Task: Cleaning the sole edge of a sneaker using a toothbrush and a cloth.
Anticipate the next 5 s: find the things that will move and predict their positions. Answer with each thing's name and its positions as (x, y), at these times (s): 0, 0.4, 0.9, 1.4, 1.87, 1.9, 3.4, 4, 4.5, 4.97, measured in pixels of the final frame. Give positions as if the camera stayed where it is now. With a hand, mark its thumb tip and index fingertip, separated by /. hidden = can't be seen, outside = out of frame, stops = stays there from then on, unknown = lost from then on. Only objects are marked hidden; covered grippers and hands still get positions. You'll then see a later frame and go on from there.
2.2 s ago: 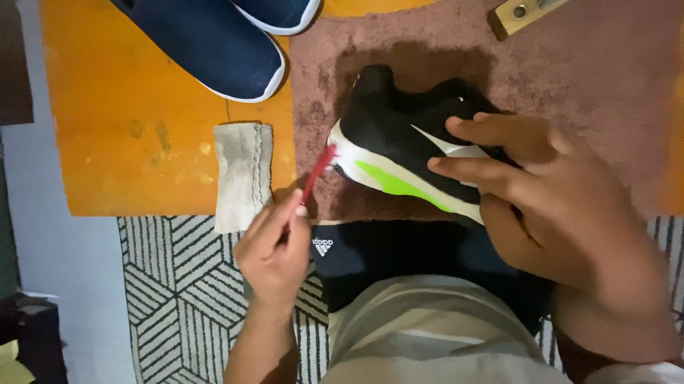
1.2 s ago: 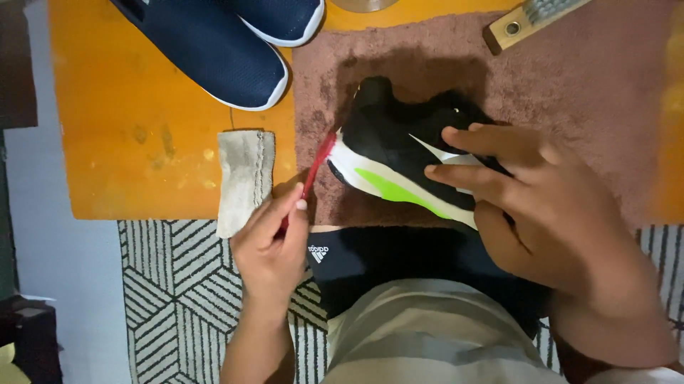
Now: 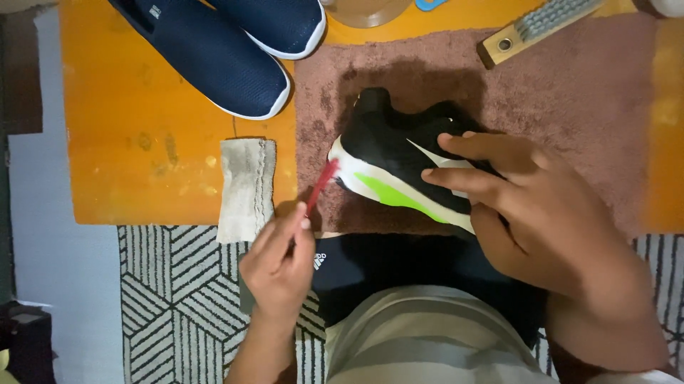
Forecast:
red toothbrush: (312, 202) (329, 214) (309, 204) (328, 214) (315, 206) (321, 210) (315, 207) (303, 195) (311, 198) (347, 213)
left hand: (307, 225)/(304, 212) (313, 227)/(312, 220) (303, 223)/(301, 213) (316, 228)/(313, 219) (307, 223)/(303, 214) (311, 225)/(307, 217) (307, 223)/(307, 216) (299, 215)/(298, 202) (306, 220)/(306, 208) (334, 230)/(330, 220)
right hand: (525, 190)/(429, 167) (500, 194)/(426, 170) (497, 195)/(425, 165) (512, 192)/(427, 169) (523, 197)/(434, 164) (515, 196)/(431, 166) (504, 194)/(431, 167) (490, 196)/(426, 173) (489, 197)/(426, 175) (491, 190)/(426, 174)

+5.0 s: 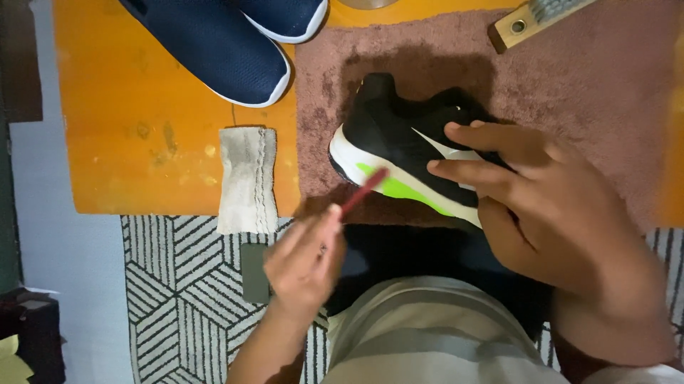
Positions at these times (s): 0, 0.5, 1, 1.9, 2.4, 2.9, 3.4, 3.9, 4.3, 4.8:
red toothbrush: (348, 205) (381, 216) (394, 230) (308, 158) (322, 166) stops
folded gray cloth: (247, 179) (247, 179) (247, 179) (247, 179) (249, 175) (272, 167) (341, 156) (350, 153) (360, 168) (375, 182)
left hand: (335, 223)/(332, 213) (362, 228)/(365, 224) (370, 233)/(375, 236) (315, 181)/(308, 156) (275, 179)/(236, 158) (276, 181)/(265, 146) (375, 184)/(326, 113) (352, 211)/(330, 138) (389, 219)/(361, 165) (408, 230)/(383, 181)
right hand: (499, 182)/(432, 165) (506, 182)/(431, 160) (498, 179)/(435, 163) (512, 183)/(432, 157) (514, 189)/(431, 157) (534, 181)/(436, 159) (497, 188)/(433, 167) (493, 189)/(437, 167) (491, 188)/(440, 165) (496, 184)/(441, 164)

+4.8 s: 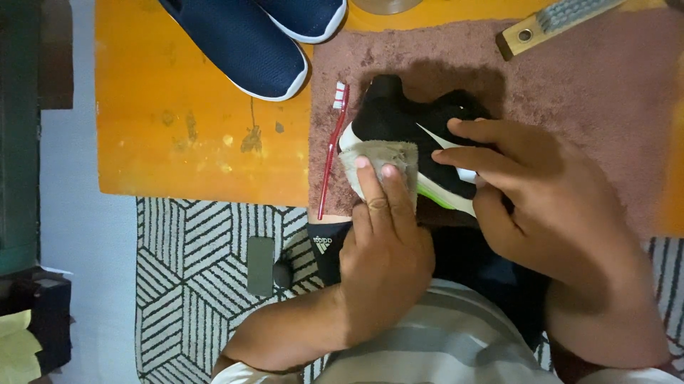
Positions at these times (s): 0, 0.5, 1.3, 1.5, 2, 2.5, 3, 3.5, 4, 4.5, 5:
folded gray cloth: (379, 173) (405, 178) (350, 208) (322, 151) (355, 153) (381, 174) (447, 186) (418, 220) (395, 150) (465, 216) (363, 144)
black sneaker with white and green sole: (444, 151) (446, 148) (449, 147) (450, 145) (447, 149) (448, 150) (454, 145) stops
left hand: (408, 218)/(387, 170) (426, 224)/(417, 179) (338, 244)/(341, 192) (322, 189)/(307, 134) (358, 208)/(347, 159) (407, 225)/(396, 182) (456, 252)/(466, 202) (377, 256)/(405, 185) (395, 207)/(409, 159) (412, 262)/(456, 222) (352, 196)/(362, 154)
right hand: (493, 179)/(443, 157) (501, 178)/(444, 147) (504, 168)/(450, 147) (512, 170)/(451, 142) (517, 167)/(449, 146) (514, 166)/(453, 140) (506, 169)/(465, 113) (519, 176)/(489, 105) (519, 168)/(479, 102) (519, 164)/(484, 106) (521, 173)/(470, 108)

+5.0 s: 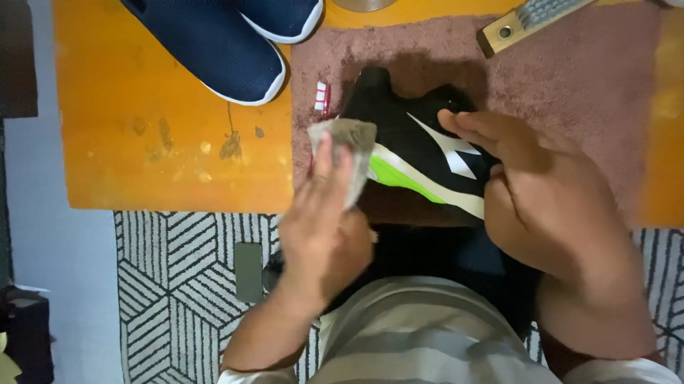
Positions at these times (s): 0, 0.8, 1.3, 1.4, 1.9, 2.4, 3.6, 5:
red toothbrush: (323, 105) (323, 105) (323, 105) (323, 105) (314, 148) (292, 141) (287, 134) (275, 134)
folded gray cloth: (344, 155) (218, 154) (238, 145) (234, 164) stops
left hand: (337, 202)/(345, 161) (235, 191)/(213, 143) (266, 176)/(238, 135) (267, 179)/(238, 140) (329, 178)/(303, 147) (287, 175)/(288, 157) (293, 161)/(295, 146) (279, 160)/(299, 151)
right hand: (507, 175)/(454, 108) (508, 177)/(459, 104) (498, 174)/(455, 109) (501, 172)/(456, 110) (488, 165)/(452, 104) (440, 204)/(454, 130) (447, 233)/(466, 168) (510, 213)/(517, 188)

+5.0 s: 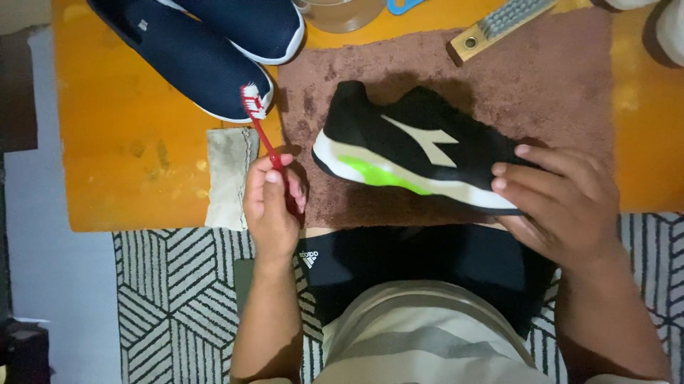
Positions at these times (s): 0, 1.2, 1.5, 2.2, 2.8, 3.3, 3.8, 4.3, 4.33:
red toothbrush: (268, 146) (265, 148) (262, 148) (270, 140) (289, 180) (366, 233) (295, 169) (307, 173) (307, 173)
black sneaker with white and green sole: (425, 147) (414, 140) (417, 132) (420, 158) (419, 156) (415, 149) (414, 144) stops
left hand: (273, 171)/(292, 162) (292, 169)/(294, 156) (299, 167)/(289, 139) (297, 161)/(301, 140) (292, 211)/(297, 180) (352, 241)/(357, 227) (293, 188)/(284, 164) (282, 172)/(260, 154) (274, 169)/(248, 153)
right hand: (494, 206)/(497, 182) (485, 200)/(511, 162) (498, 188)/(518, 153) (504, 223)/(529, 157) (471, 222)/(475, 183) (465, 216)/(481, 170) (462, 203)/(485, 162) (469, 205)/(505, 171) (470, 205)/(505, 171)

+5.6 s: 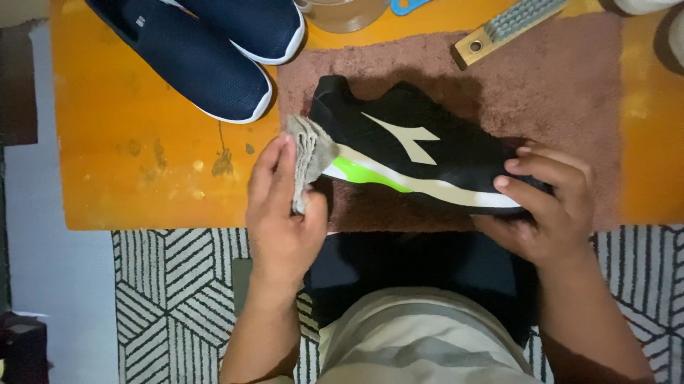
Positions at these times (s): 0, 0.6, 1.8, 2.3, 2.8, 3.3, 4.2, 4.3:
folded gray cloth: (309, 158) (321, 154) (399, 168) (452, 162) (524, 172) (547, 186) (435, 200) (396, 195)
left hand: (302, 189)/(290, 141) (319, 187)/(309, 153) (384, 211)/(386, 171) (423, 216)/(428, 174) (525, 217)/(519, 188) (544, 235)/(543, 224) (406, 225)/(419, 206) (383, 222)/(375, 198)
right hand: (481, 204)/(502, 182) (499, 204)/(494, 183) (480, 191)/(497, 177) (481, 191)/(500, 172) (515, 218)/(581, 160) (575, 142)/(543, 154) (484, 197)/(492, 187) (485, 193)/(493, 185)

